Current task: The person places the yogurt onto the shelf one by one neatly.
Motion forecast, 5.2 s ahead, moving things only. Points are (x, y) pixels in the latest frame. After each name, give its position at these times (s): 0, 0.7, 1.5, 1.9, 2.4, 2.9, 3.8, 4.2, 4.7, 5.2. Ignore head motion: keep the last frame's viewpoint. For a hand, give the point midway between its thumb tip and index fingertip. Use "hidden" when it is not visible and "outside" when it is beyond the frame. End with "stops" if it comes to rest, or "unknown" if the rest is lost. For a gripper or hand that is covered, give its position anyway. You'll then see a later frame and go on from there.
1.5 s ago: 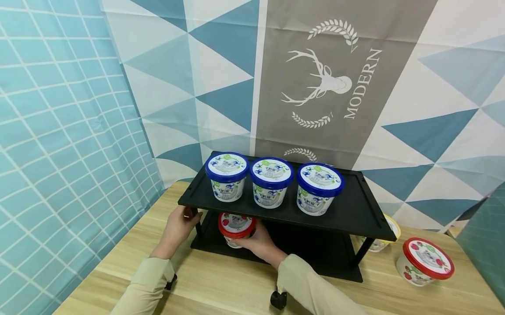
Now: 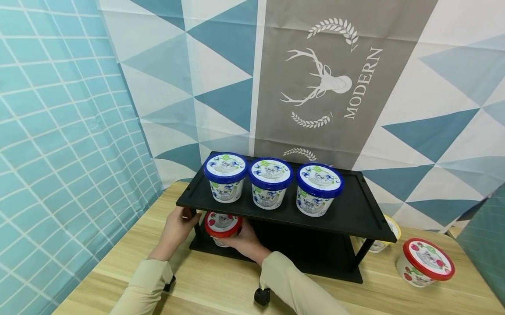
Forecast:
right hand: (219, 225) (219, 224) (222, 228) (241, 232) (269, 238) (306, 244) (372, 255) (423, 268) (440, 283) (431, 272)

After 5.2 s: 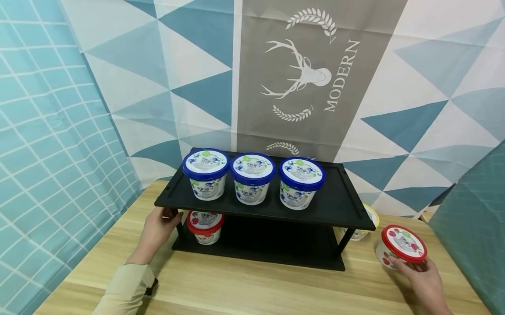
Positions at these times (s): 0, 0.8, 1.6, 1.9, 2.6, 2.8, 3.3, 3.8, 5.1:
red-lidded strawberry yogurt tub: (400, 248) (400, 249) (404, 255) (403, 258) (399, 262) (397, 263) (391, 266) (382, 267) (371, 269)
right hand: (407, 256) (403, 249) (407, 255) (406, 259) (401, 265) (399, 265) (390, 267) (382, 267) (371, 269)

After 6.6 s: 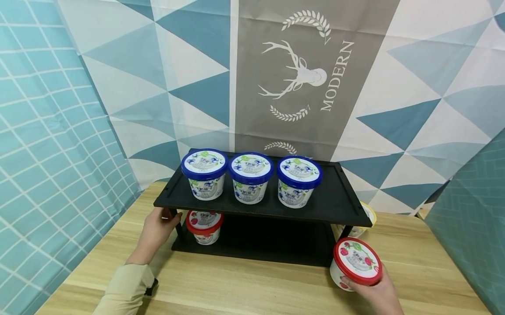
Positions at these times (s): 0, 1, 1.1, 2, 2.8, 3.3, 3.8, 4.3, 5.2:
red-lidded strawberry yogurt tub: (355, 264) (346, 262) (345, 262) (334, 259) (325, 258) (318, 256) (313, 254) (311, 253) (298, 248)
right hand: (356, 266) (345, 262) (344, 262) (332, 258) (322, 258) (316, 258) (310, 257) (309, 255) (295, 250)

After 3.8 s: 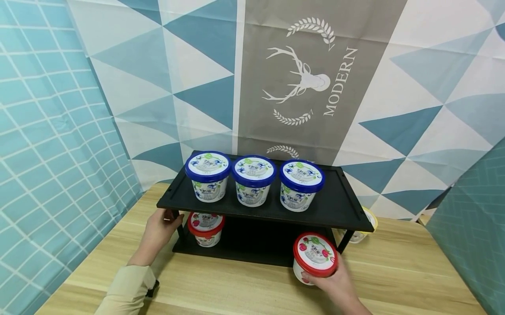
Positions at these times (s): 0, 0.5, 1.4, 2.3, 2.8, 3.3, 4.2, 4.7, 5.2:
red-lidded strawberry yogurt tub: (315, 258) (312, 256) (300, 251) (286, 248) (279, 245) (274, 243) (264, 239) (260, 237) (254, 234)
right hand: (312, 260) (311, 259) (297, 253) (283, 250) (276, 247) (270, 244) (259, 240) (257, 237) (250, 233)

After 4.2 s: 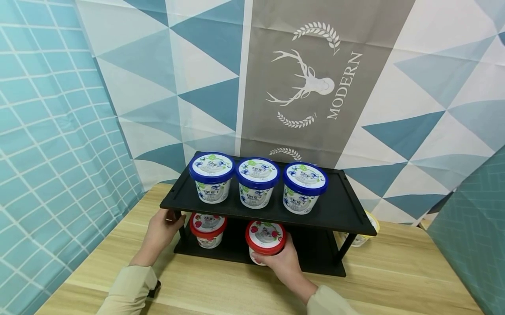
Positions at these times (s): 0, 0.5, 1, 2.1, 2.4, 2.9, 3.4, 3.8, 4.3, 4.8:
red-lidded strawberry yogurt tub: (266, 241) (262, 239) (256, 236) (253, 234) (251, 233) (248, 232) stops
right hand: (262, 242) (259, 239) (253, 235) (249, 233) (246, 233) (244, 231) (242, 230) (242, 229) (241, 230) (244, 234)

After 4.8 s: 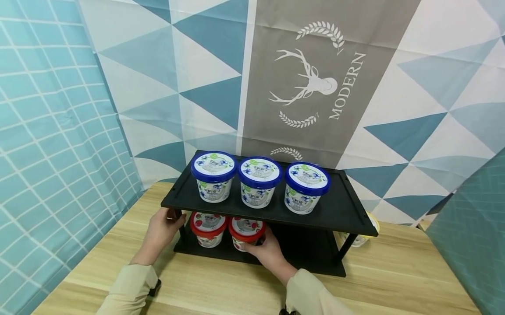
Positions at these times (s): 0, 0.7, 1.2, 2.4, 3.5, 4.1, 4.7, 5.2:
right hand: (244, 233) (243, 234) (243, 235) (263, 236) (297, 244) (316, 247) (348, 252) (365, 247)

